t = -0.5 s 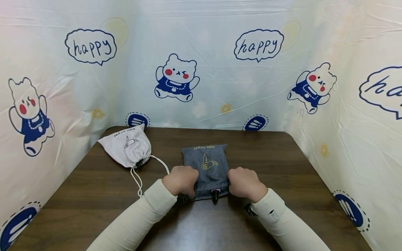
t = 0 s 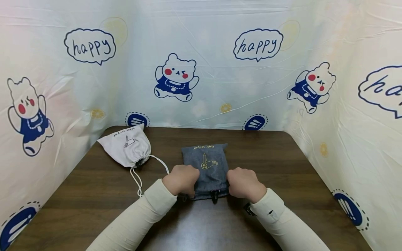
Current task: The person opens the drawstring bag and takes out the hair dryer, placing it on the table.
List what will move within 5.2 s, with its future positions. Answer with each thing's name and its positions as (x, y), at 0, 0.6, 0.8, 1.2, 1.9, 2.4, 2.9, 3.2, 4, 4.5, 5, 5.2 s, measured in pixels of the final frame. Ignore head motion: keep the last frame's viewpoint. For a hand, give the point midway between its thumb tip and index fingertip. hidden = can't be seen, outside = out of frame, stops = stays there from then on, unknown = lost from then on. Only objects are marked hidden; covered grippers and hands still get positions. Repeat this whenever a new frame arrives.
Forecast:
pink hair dryer with black cord: (215, 196) (215, 196) (215, 196) (218, 198) hidden hidden hidden hidden hidden hidden (237, 179) (237, 179)
left hand: (187, 193) (191, 167) (193, 153) (196, 145) (192, 149) (189, 153) (188, 153) (185, 155) (181, 158) (181, 158) (181, 152) (179, 153)
right hand: (229, 186) (224, 189) (221, 199) (215, 205) (217, 202) (223, 198) (226, 196) (229, 192) (230, 186) (230, 182) stops

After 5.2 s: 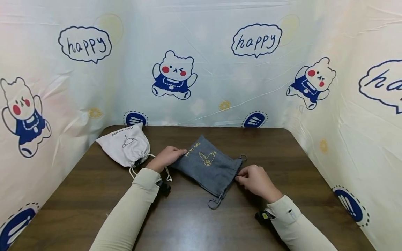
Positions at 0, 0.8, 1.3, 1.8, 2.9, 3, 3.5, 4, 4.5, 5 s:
pink hair dryer with black cord: (236, 178) (237, 175) (238, 174) (239, 174) (240, 174) stops
right hand: (231, 179) (232, 176) (233, 177) (235, 177) (238, 177) (239, 177) (241, 176) (242, 176) (237, 175) (238, 175)

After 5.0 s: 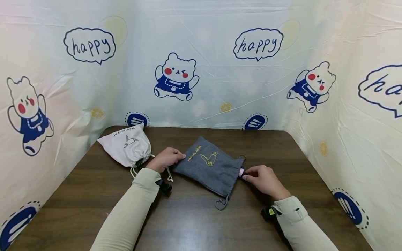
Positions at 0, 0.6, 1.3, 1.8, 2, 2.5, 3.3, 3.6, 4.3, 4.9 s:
right hand: (238, 176) (239, 177) (240, 177) (241, 178) (242, 178) (243, 178) (245, 179) (246, 180) stops

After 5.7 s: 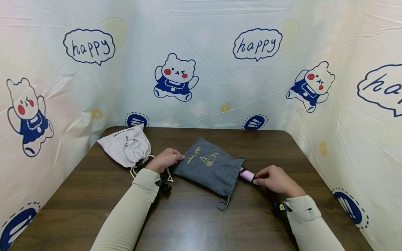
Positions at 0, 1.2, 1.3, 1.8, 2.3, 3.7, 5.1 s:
right hand: (249, 182) (240, 177) (239, 177) (241, 178) (242, 178) (246, 180) (249, 181)

